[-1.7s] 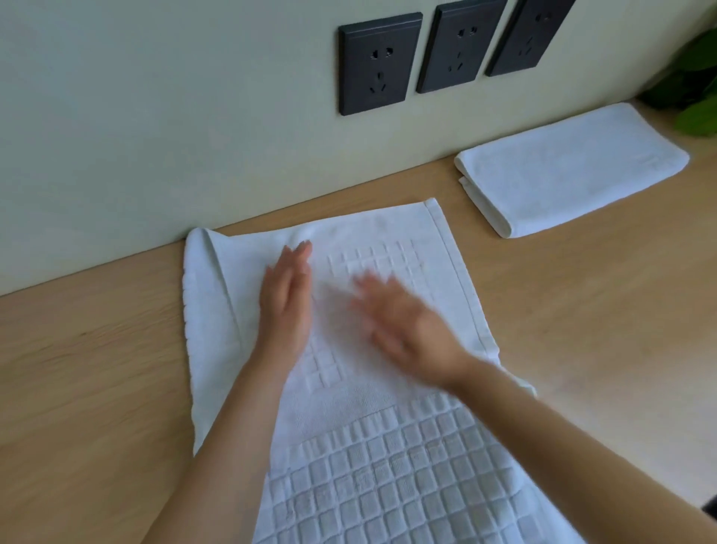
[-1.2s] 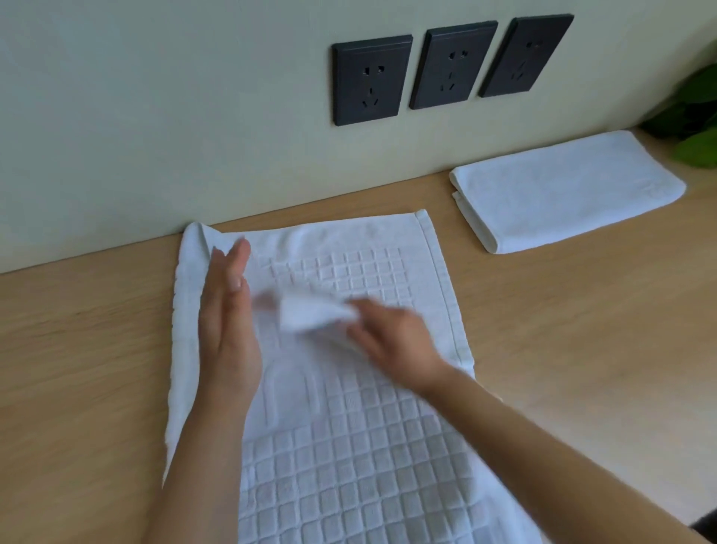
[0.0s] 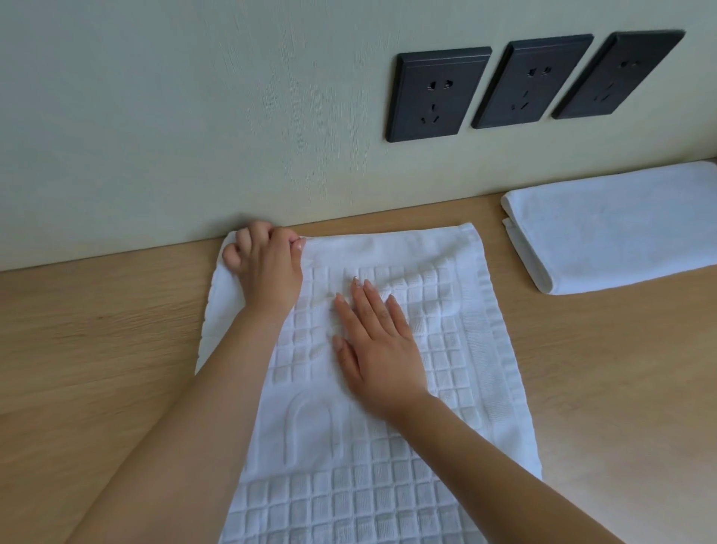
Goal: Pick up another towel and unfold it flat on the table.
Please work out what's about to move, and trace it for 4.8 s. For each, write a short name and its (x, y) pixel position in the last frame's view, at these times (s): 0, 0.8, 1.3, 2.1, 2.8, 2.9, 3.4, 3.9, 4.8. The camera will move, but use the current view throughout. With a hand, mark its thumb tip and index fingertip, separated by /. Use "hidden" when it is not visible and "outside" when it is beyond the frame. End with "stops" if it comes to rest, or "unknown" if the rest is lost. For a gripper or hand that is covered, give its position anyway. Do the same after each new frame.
white grid-textured towel: (358, 421) (352, 423) (352, 423) (352, 423) (352, 423) (352, 423) (358, 434) (366, 497) (347, 455)
left hand: (294, 240)/(291, 245) (306, 281)/(303, 245) (315, 403)/(302, 357) (324, 483)/(306, 418) outside/(339, 506) outside/(339, 496) outside outside outside/(482, 483)
right hand: (339, 332)/(342, 294) (387, 267)/(395, 235) (337, 380)/(351, 322) (479, 437)/(500, 386) outside/(544, 508) outside/(540, 499) outside outside outside/(547, 526)

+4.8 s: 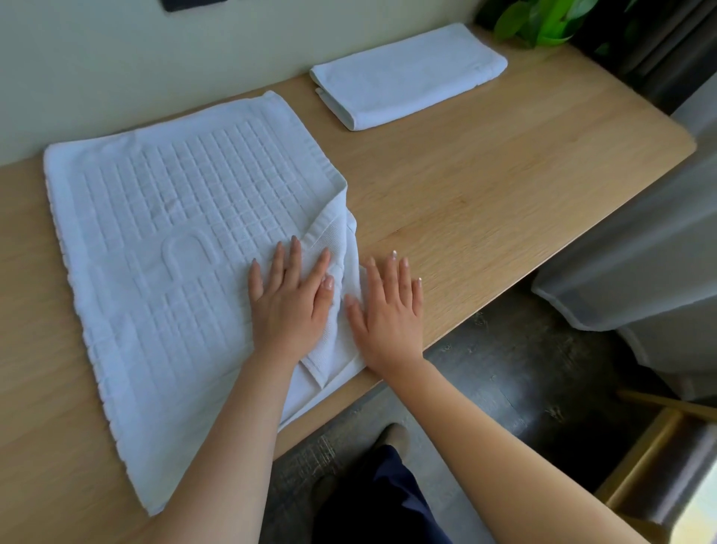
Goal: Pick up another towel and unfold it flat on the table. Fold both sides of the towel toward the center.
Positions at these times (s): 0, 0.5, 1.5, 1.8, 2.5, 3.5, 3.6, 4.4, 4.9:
white grid-textured towel: (213, 258) (214, 260) (218, 261) (221, 259) (233, 266) (222, 262) (222, 262) (235, 262) (234, 255)
left hand: (325, 278)/(321, 248) (325, 279)/(323, 247) (317, 277)/(310, 251) (291, 293)/(237, 283) (416, 302)/(413, 288) (281, 339)/(266, 303) (294, 356)/(278, 317) (319, 418)/(295, 366) (259, 421)/(272, 393)
right hand: (353, 292)/(370, 260) (384, 305)/(401, 272) (389, 290)/(404, 260) (408, 287)/(424, 255) (455, 258)/(470, 230) (372, 310)/(373, 266) (331, 351)/(321, 303) (349, 400)/(314, 343) (360, 355)/(333, 347)

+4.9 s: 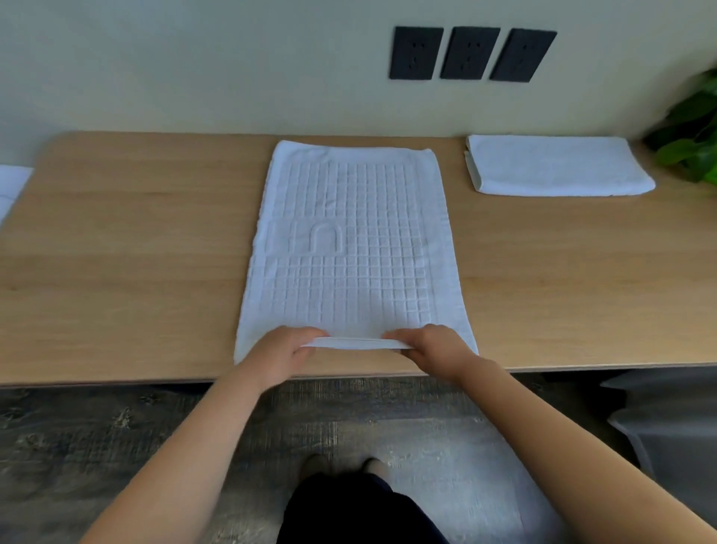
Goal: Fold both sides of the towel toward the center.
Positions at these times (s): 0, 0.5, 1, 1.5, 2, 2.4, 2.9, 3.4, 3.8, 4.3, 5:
white grid-textured towel: (354, 241) (357, 243) (352, 238) (355, 239) (354, 240) (354, 240) (354, 240) (356, 240) (356, 238) (355, 234) (351, 218)
left hand: (317, 347)/(331, 337) (332, 258)/(301, 257) (317, 244)/(300, 257) (315, 234)/(289, 250) (355, 254)/(356, 243) (321, 253)/(319, 234) (333, 257)/(341, 266) (355, 295)/(345, 309) (355, 292)/(341, 281) (355, 288)/(341, 271) (348, 224)/(318, 243)
right hand: (398, 346)/(383, 332) (394, 261)/(421, 267) (399, 238)/(412, 252) (407, 245)/(434, 257) (360, 256)/(357, 240) (397, 256)/(402, 234) (400, 260)/(398, 259) (377, 300)/(381, 315) (377, 286)/(385, 292) (369, 288)/(370, 267) (393, 251)/(397, 253)

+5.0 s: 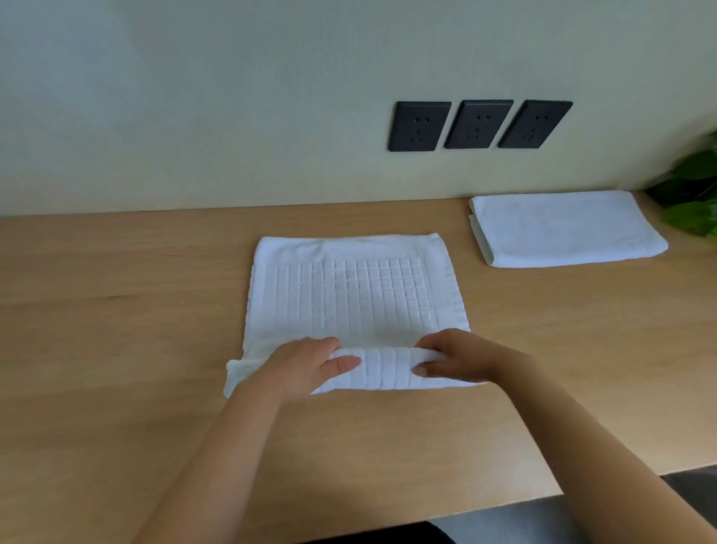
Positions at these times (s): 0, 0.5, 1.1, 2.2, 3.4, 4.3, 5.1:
white grid-textured towel: (356, 316) (362, 330) (357, 317) (357, 312) (352, 307) stops
left hand: (362, 352)/(324, 366) (353, 297)/(323, 302) (342, 273)/(322, 283) (349, 269)/(344, 275) (360, 291)/(361, 284) (287, 291)/(270, 277) (262, 258)/(245, 272)
right hand: (413, 368)/(415, 364) (403, 305)/(415, 307) (393, 272)/(407, 274) (402, 266)/(418, 271) (419, 285)/(426, 261) (359, 299)/(359, 274) (359, 298)/(360, 273)

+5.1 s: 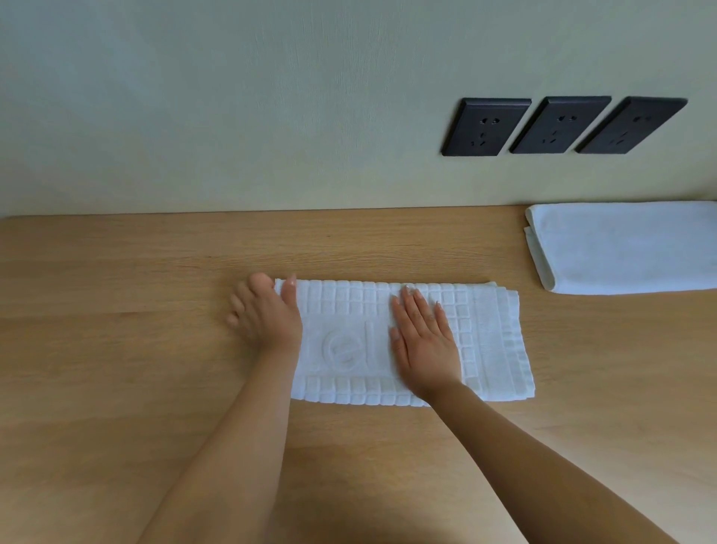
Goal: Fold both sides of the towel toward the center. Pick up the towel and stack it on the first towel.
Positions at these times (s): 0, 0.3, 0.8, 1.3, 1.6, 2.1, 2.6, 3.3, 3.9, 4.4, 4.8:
white grid-textured towel: (390, 341) (390, 341) (390, 341) (395, 347) (393, 345) (442, 349) (703, 233) (641, 240) (640, 245) (617, 244) (617, 244)
left hand: (288, 277)/(270, 291) (383, 323)/(380, 300) (328, 303)/(305, 270) (382, 373)/(407, 415) (386, 366)/(393, 374) (406, 344)/(412, 333) (683, 205)/(673, 201) (637, 254)/(605, 243) (609, 273)/(561, 270) (655, 233)/(622, 211) (648, 233)/(618, 215)
right hand: (397, 327)/(399, 295) (397, 328)/(398, 297) (395, 327)/(399, 292) (433, 381)/(413, 409) (424, 372)/(418, 389) (526, 355)/(505, 346) outside outside/(715, 258) outside (666, 229)/(651, 206) (710, 221)/(710, 200)

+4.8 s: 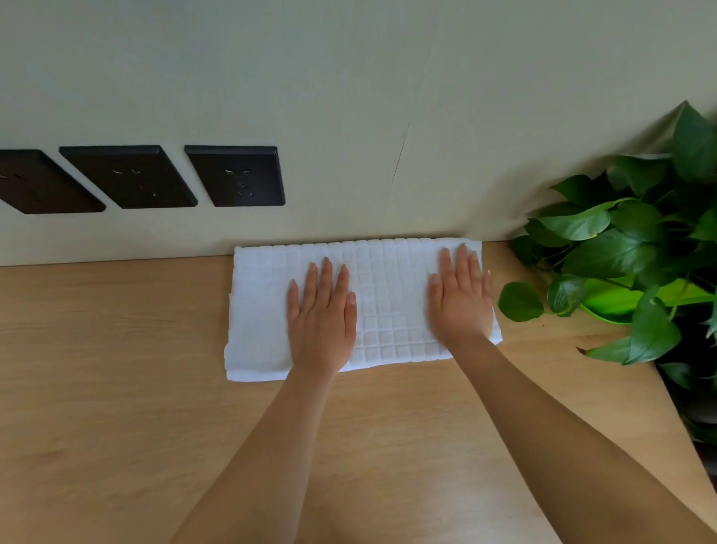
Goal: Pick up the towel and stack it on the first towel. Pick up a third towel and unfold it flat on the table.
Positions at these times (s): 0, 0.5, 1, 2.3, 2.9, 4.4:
left hand: (348, 294)/(338, 268) (354, 284)/(346, 262) (286, 276)/(274, 247) (48, 405)/(55, 393) outside outside
right hand: (438, 276)/(451, 249) (376, 284)/(374, 257) (375, 284)/(375, 255) (189, 344)/(210, 347) outside outside

